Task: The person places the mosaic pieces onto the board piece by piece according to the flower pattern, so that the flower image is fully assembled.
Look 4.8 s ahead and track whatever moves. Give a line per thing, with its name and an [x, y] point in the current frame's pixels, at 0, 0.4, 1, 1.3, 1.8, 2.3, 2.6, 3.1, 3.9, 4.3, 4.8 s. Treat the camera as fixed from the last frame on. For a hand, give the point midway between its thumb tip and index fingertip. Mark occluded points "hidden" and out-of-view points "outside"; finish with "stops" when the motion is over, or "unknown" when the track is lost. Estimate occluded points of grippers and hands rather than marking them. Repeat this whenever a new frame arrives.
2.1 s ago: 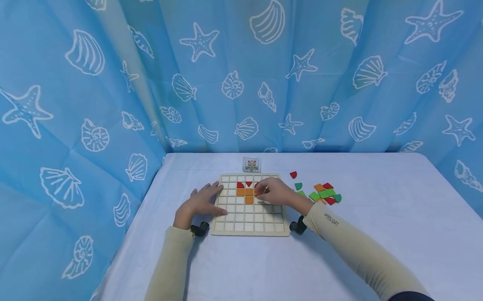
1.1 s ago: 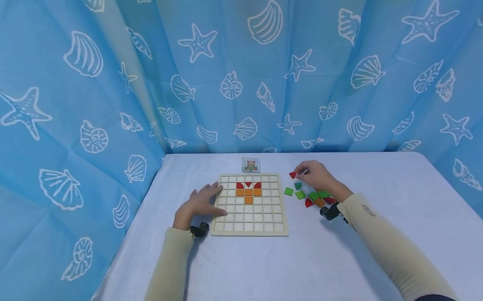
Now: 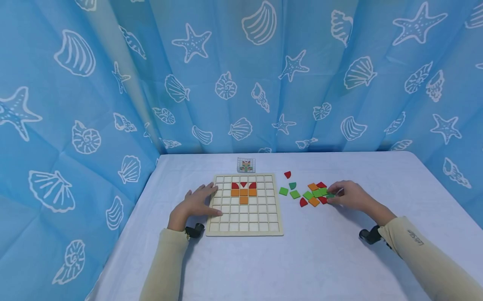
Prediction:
teal quarter-circle tile: [332, 196] [334, 197] [303, 189] [290, 189] [286, 189] [271, 191] [251, 195] [236, 200] stops
right hand: [327, 196] [330, 199] [303, 188] [290, 188] [285, 188] [272, 191] [252, 193] [238, 196] stops

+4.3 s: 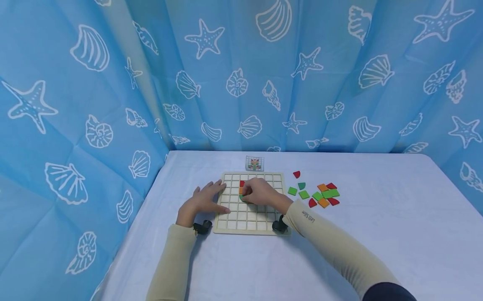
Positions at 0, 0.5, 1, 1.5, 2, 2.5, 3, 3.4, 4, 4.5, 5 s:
teal quarter-circle tile: [301, 186] [301, 186] [301, 186] [301, 186] [301, 186] [301, 186] [301, 186] [302, 185] [303, 176] [287, 181] [271, 189]
right hand: [246, 197] [246, 197] [247, 192] [275, 180] [286, 175] [296, 175] [302, 180] [301, 184] [300, 177] [290, 180] [274, 186]

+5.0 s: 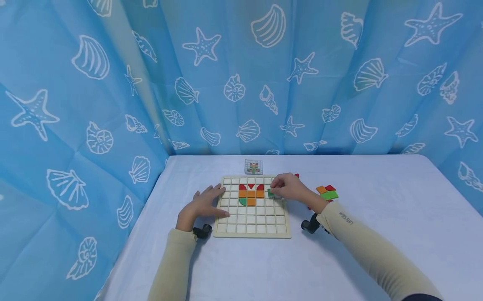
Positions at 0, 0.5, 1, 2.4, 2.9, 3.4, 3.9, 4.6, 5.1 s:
teal quarter-circle tile: [270, 191] [262, 202] stops
right hand: [273, 188] [265, 196] [264, 198] [266, 193] [287, 181] [294, 189] [292, 191] stops

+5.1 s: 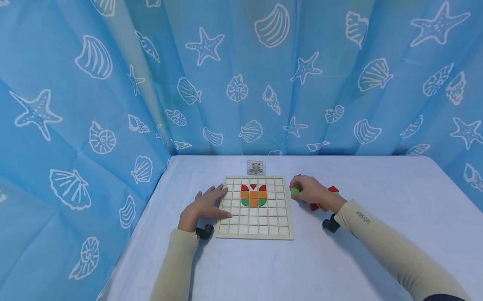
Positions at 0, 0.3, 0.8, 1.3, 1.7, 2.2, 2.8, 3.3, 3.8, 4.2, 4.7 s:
green square tile: [294, 192] [294, 186] [291, 180] [279, 185] [264, 198] [256, 209] stops
right hand: [292, 191] [292, 186] [291, 181] [280, 185] [266, 196] [258, 204] [257, 209] [256, 209] [256, 210] [259, 200] [277, 188]

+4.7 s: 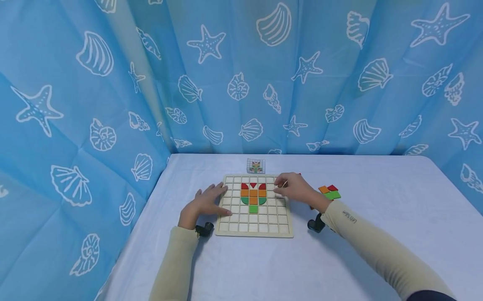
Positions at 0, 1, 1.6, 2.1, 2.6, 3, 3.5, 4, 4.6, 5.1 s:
red quarter-circle tile: [298, 176] [298, 175] [297, 175] [296, 171] [293, 174] [287, 177] [276, 183] [258, 190] [245, 203] [243, 209]
right hand: [277, 187] [297, 175] [299, 175] [296, 172] [294, 173] [286, 178] [277, 185] [260, 192] [247, 203] [246, 204]

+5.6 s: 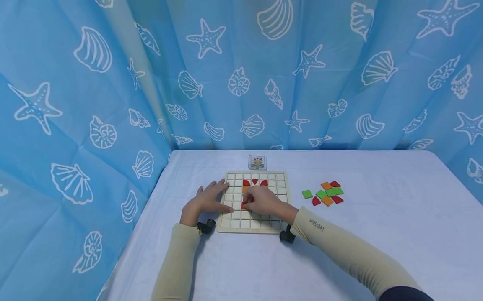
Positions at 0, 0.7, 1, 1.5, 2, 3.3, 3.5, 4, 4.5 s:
green square tile: [307, 194] [307, 194] [307, 194] [307, 194] hidden [308, 193] [308, 193] [307, 191] [289, 184]
right hand: [247, 203] [247, 200] [255, 194] [260, 195] [277, 188] [305, 191] [305, 191] [304, 191] [287, 185]

